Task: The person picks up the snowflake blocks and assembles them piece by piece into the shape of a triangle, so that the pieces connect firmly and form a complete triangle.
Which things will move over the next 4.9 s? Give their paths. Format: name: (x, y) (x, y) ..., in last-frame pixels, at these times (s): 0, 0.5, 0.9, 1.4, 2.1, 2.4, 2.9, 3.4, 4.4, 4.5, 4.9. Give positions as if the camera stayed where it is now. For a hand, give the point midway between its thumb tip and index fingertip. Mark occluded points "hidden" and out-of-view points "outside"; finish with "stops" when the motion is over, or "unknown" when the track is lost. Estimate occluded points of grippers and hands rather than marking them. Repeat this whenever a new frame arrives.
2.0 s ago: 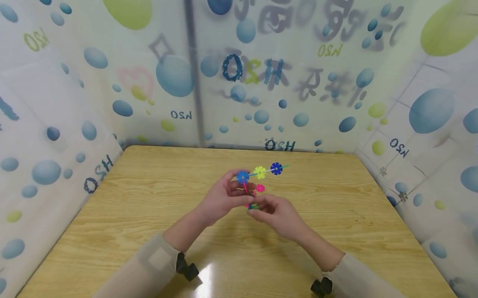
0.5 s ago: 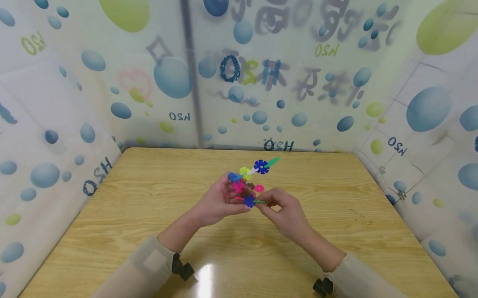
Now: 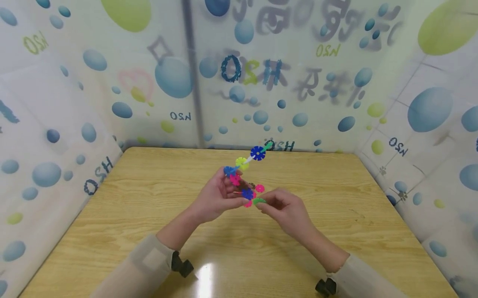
multicolored snowflake block assembly: (235, 175) (237, 177) (238, 175) (244, 173) (236, 172) (234, 172) (234, 172) (235, 172) (242, 173) stops
green snowflake block: (258, 201) (258, 201) (260, 199) (257, 202) (246, 200) (244, 199) (242, 201) (242, 202) (242, 202) (243, 202) (245, 204)
pink snowflake block: (248, 204) (248, 204) (248, 204) (248, 204) hidden hidden hidden (252, 205) (261, 201) (260, 202) (256, 201)
left hand: (241, 189) (245, 191) (244, 186) (245, 184) (238, 181) (235, 180) (234, 181) (235, 182) (239, 189) (240, 190) (241, 192)
right hand: (254, 205) (253, 205) (253, 201) (250, 203) (256, 196) (256, 201) (242, 203) (244, 206) (260, 203) (259, 203) (255, 203)

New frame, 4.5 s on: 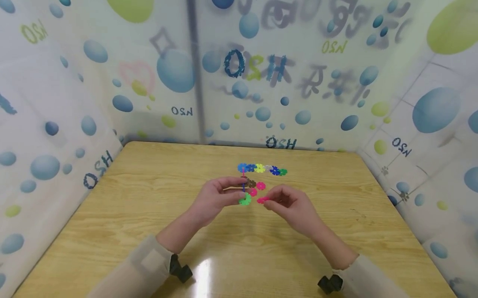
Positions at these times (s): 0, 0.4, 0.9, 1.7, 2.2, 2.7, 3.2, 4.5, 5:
pink snowflake block: (262, 200) (258, 200) (258, 200) (256, 202) (255, 200) (256, 198) (252, 196) stops
right hand: (261, 201) (257, 201) (257, 201) (254, 203) (253, 202) (258, 200) (263, 193) (257, 186) (259, 190)

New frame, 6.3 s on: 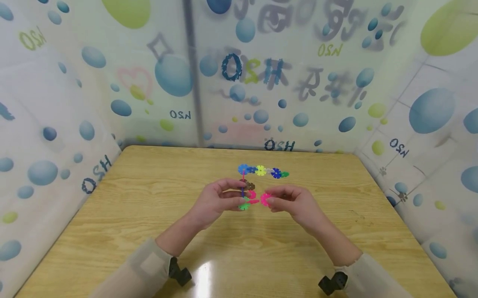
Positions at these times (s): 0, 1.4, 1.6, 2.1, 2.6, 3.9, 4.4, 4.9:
multicolored snowflake block assembly: (245, 172) (244, 173) (244, 175) (246, 175) (247, 175) (238, 171) stops
green snowflake block: (244, 205) (244, 205) (244, 206) (245, 206) (246, 202) (238, 196) stops
pink snowflake block: (254, 202) (253, 202) (252, 202) (252, 202) (254, 201) (247, 196) stops
pink snowflake block: (266, 199) (262, 200) (262, 200) (263, 200) (264, 198) (258, 196) stops
right hand: (263, 196) (258, 200) (258, 200) (256, 200) (258, 199) (260, 198) (254, 201) (253, 201)

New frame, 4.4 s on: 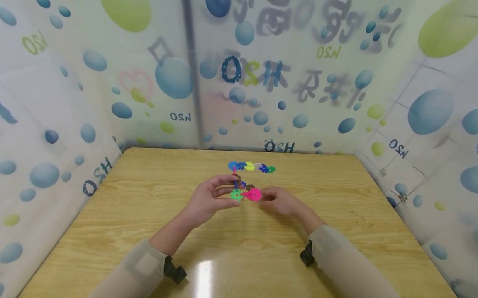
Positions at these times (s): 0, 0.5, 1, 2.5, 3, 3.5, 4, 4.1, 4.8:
multicolored snowflake block assembly: (235, 171) (237, 170) (239, 171) (244, 176) (245, 176) (242, 173) (239, 170) stops
green snowflake block: (237, 195) (238, 195) (239, 197) (244, 200) (244, 200) (242, 198) (239, 195) stops
pink snowflake block: hidden (256, 204) (259, 205) (272, 198) (272, 197) (271, 197) (268, 192) stops
left hand: (235, 191) (236, 191) (238, 192) (243, 196) (243, 196) (242, 194) (238, 189) stops
right hand: (254, 202) (253, 203) (256, 206) (269, 200) (268, 199) (266, 197) (265, 196) (263, 197) (243, 198)

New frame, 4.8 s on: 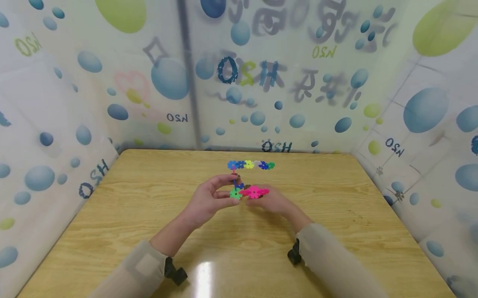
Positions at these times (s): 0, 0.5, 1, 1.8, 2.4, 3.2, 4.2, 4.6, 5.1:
green snowflake block: (235, 194) (236, 195) (237, 195) (236, 196) (236, 197) (236, 201) (227, 202) stops
pink snowflake block: (254, 192) (254, 193) (256, 194) (255, 195) (255, 197) (253, 199) (245, 199) stops
pink snowflake block: (264, 191) (264, 192) (266, 193) (264, 194) (264, 196) (262, 198) (254, 200) stops
pink snowflake block: hidden hidden (243, 205) (263, 200) (274, 196) (271, 197) (263, 199) stops
left hand: (235, 188) (235, 189) (236, 190) (235, 192) (236, 194) (237, 196) (245, 202) stops
right hand: (241, 198) (240, 209) (238, 205) (259, 199) (272, 193) (268, 194) (259, 197) stops

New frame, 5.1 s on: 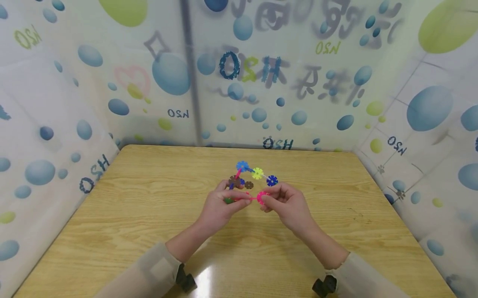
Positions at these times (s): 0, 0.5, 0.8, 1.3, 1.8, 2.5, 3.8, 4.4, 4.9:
multicolored snowflake block assembly: (242, 171) (234, 165) (227, 163) (222, 161) (222, 161) (228, 165) (233, 167) (237, 165) (237, 166)
green snowflake block: (229, 200) (223, 195) (217, 191) (213, 189) (213, 189) (218, 193) (221, 194) stops
pink snowflake block: (254, 199) (249, 193) (243, 187) (238, 184) (239, 185) (243, 190) (247, 192) stops
pink snowflake block: (262, 198) (259, 192) (252, 186) (247, 184) (248, 184) (252, 189) (256, 192) stops
brown snowflake block: (249, 185) (249, 185) (251, 184) (255, 183) (257, 182) (263, 204) (268, 192) stops
left hand: (246, 200) (241, 193) (236, 188) (231, 185) (231, 185) (236, 190) (240, 193) stops
right hand: (259, 195) (261, 190) (263, 192) (254, 188) (246, 185) (260, 203) (262, 192) stops

